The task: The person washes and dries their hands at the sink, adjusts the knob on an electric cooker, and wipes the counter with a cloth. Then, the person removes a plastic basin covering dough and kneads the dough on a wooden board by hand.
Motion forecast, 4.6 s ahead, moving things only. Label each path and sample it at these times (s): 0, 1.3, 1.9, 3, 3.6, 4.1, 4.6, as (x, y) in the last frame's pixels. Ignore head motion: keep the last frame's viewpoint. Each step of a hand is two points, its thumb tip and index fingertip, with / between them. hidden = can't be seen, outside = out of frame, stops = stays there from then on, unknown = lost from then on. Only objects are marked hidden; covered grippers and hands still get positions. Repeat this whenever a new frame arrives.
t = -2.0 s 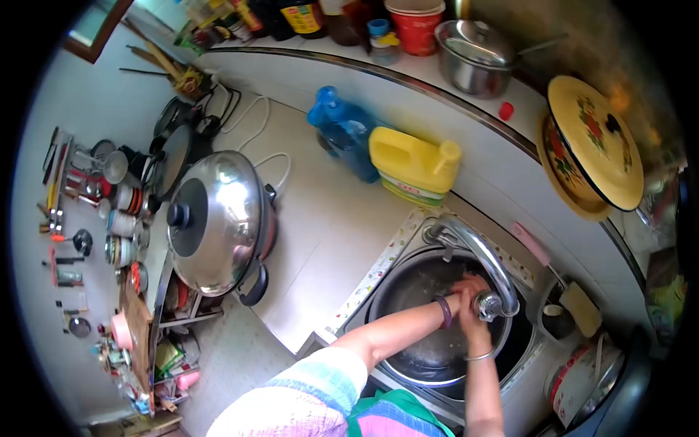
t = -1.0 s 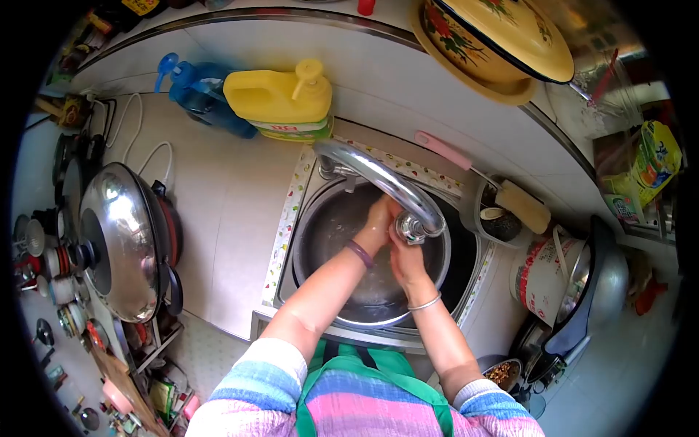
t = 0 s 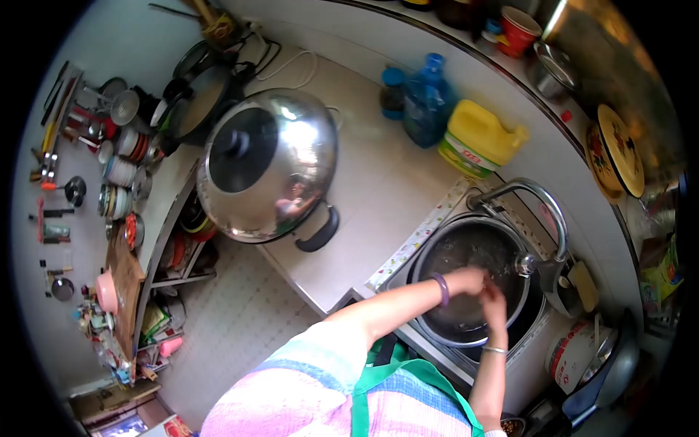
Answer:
gray and green cloth: hidden (219, 160) (219, 160) (233, 267) (247, 353) (251, 338) (176, 298)
left hand: (482, 281)/(483, 278) (442, 313)/(447, 304) (293, 282)/(293, 280) (225, 256)/(246, 261) (203, 326)/(233, 319) (215, 341)/(242, 330) (172, 317)/(182, 302)
right hand: (486, 292)/(489, 280) (450, 307)/(456, 291) (410, 290)/(416, 283) (241, 278)/(252, 264) (238, 358)/(225, 330) (226, 348)/(231, 328) (145, 330)/(142, 299)

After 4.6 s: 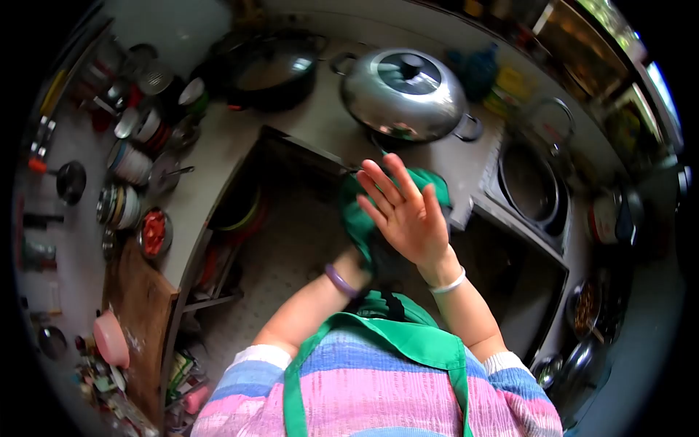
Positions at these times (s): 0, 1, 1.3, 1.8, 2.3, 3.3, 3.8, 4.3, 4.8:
gray and green cloth: (363, 208) (242, 151) (226, 131) (287, 111) (328, 87) (334, 104) stops
glass lid with black rim and handle: (271, 63) (271, 63) (271, 63) (271, 63) (271, 63) (276, 64) (279, 55) (261, 32) (292, 78)
left hand: (376, 223)/(387, 200) (229, 152)/(229, 140) (223, 136)/(221, 122) (281, 112)/(285, 105) (255, 64)/(260, 53) (257, 58)/(261, 44) (250, 43)/(255, 32) (240, 27)/(245, 20) (257, 54)/(259, 44)
right hand: (413, 196)/(375, 168) (254, 153)/(255, 142) (334, 166)/(336, 169) (326, 146)/(329, 147) (317, 96)/(318, 82) (318, 115)/(327, 101) (318, 118)/(327, 102) (319, 118)/(329, 102) (324, 97)/(328, 93)

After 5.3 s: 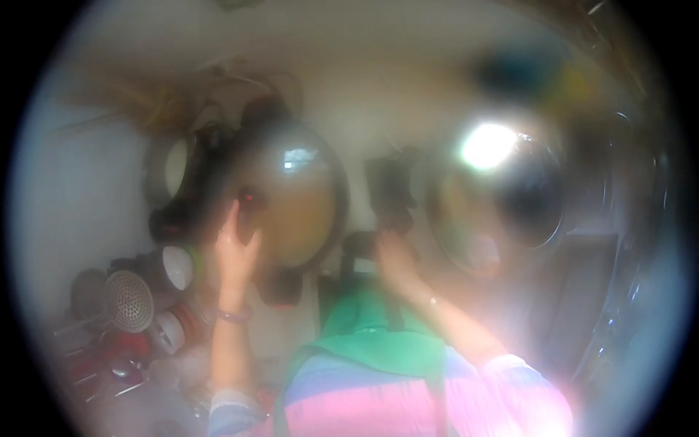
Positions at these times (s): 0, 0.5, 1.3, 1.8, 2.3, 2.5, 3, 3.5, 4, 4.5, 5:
left hand: (256, 232)/(237, 205) (198, 152)/(193, 134) (253, 215)/(234, 196) (255, 217)/(232, 202) stops
right hand: (382, 260)/(381, 241) (494, 341)/(485, 330) (292, 111)/(280, 104) (286, 118)/(273, 113) stops

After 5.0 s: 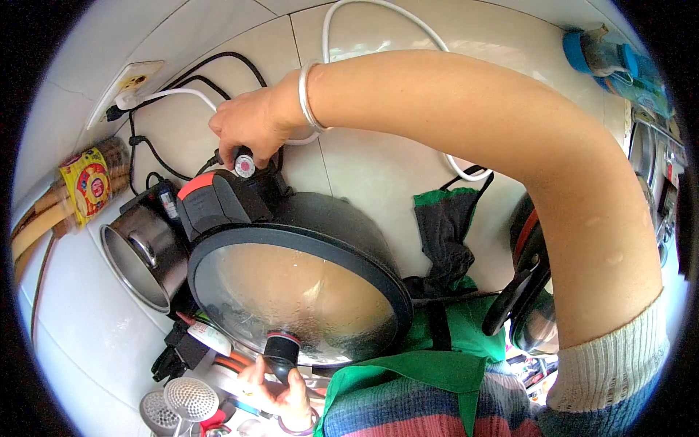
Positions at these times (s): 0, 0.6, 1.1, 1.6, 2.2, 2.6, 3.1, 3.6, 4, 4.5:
right hand: (264, 169)/(234, 163) (265, 148)/(225, 138) (258, 167)/(230, 163) (257, 170)/(236, 165) (258, 171)/(239, 160) stops

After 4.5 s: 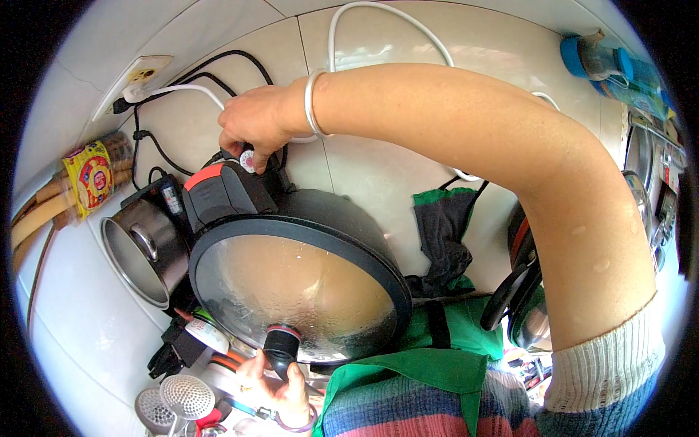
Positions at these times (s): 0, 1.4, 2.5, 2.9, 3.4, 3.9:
gray and green cloth: (443, 244) (443, 244) (443, 244) (433, 237) (438, 249) (452, 267)
left hand: (297, 362)/(258, 351) (296, 362)/(259, 350) (294, 378)/(265, 372) (302, 398)/(271, 400) outside (456, 411)/(456, 413)
right hand: (262, 171)/(245, 154) (270, 163)/(236, 147) (461, 436)/(459, 426) (429, 286)/(440, 266) (439, 306)/(436, 295) (601, 353)/(624, 349)

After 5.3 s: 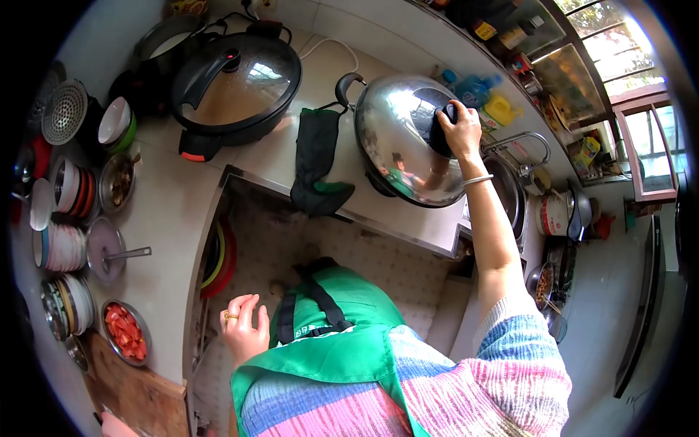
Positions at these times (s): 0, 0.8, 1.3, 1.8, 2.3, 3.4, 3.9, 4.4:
gray and green cloth: (317, 164) (317, 164) (317, 164) (317, 164) (317, 164) (317, 164) (317, 155) (430, 233)
left hand: (261, 311)/(257, 299) (276, 348)/(272, 340) (280, 360)/(274, 350) (274, 360)/(272, 350) (281, 348)/(281, 339) (356, 366)/(353, 358) (330, 414)/(325, 411) (344, 387)/(339, 385)
right hand: (440, 113)/(453, 102) (384, 208)/(384, 206) (391, 189)/(391, 197) (386, 205)/(385, 213) (358, 337)/(355, 325) (414, 349)/(413, 344) (308, 205)/(313, 180) (433, 218)/(434, 198)

